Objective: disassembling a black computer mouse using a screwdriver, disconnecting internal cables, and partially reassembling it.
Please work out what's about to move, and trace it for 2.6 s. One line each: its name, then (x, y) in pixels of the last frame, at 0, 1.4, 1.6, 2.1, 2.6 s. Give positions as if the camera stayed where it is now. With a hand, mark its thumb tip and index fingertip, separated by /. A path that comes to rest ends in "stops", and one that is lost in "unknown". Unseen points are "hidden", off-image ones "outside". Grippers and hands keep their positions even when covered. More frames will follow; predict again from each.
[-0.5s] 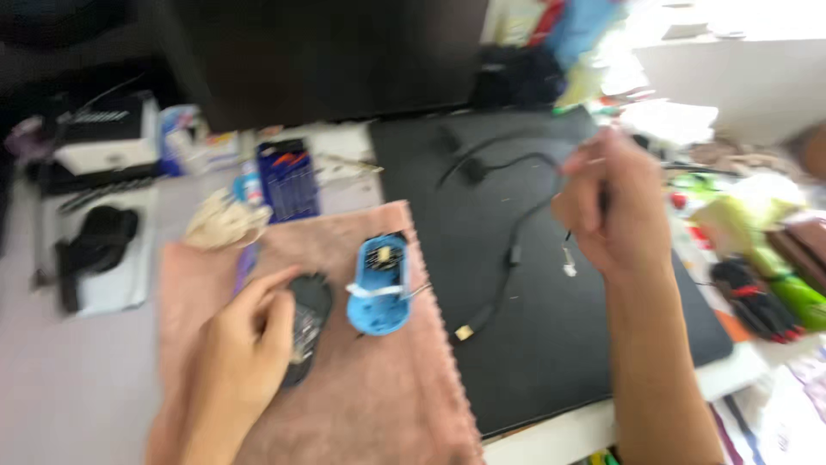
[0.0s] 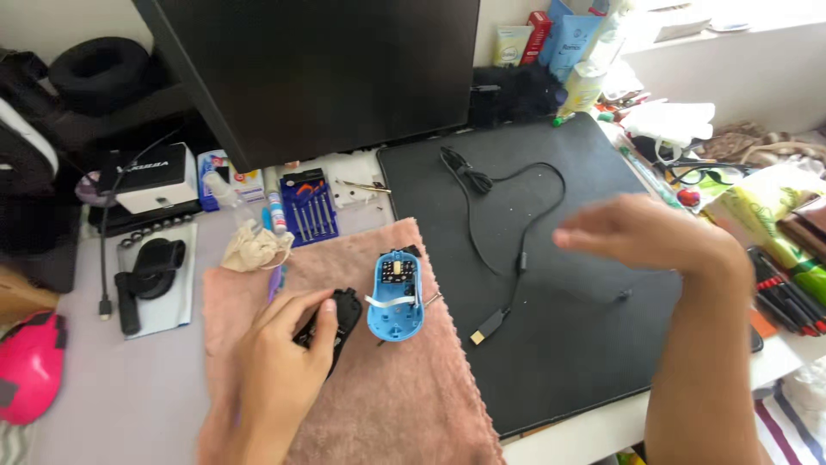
black USB mouse cable: (514, 220) (407, 312) (409, 287) (438, 307) (531, 243)
left hand: (324, 303)/(330, 294) (356, 355)/(357, 331) (349, 325)/(349, 303) (360, 343)/(360, 320) (319, 312)/(321, 282)
right hand: (557, 245)/(556, 244) (448, 347)/(453, 326) (453, 315)/(454, 310) (475, 314)/(458, 295) (551, 187)/(550, 192)

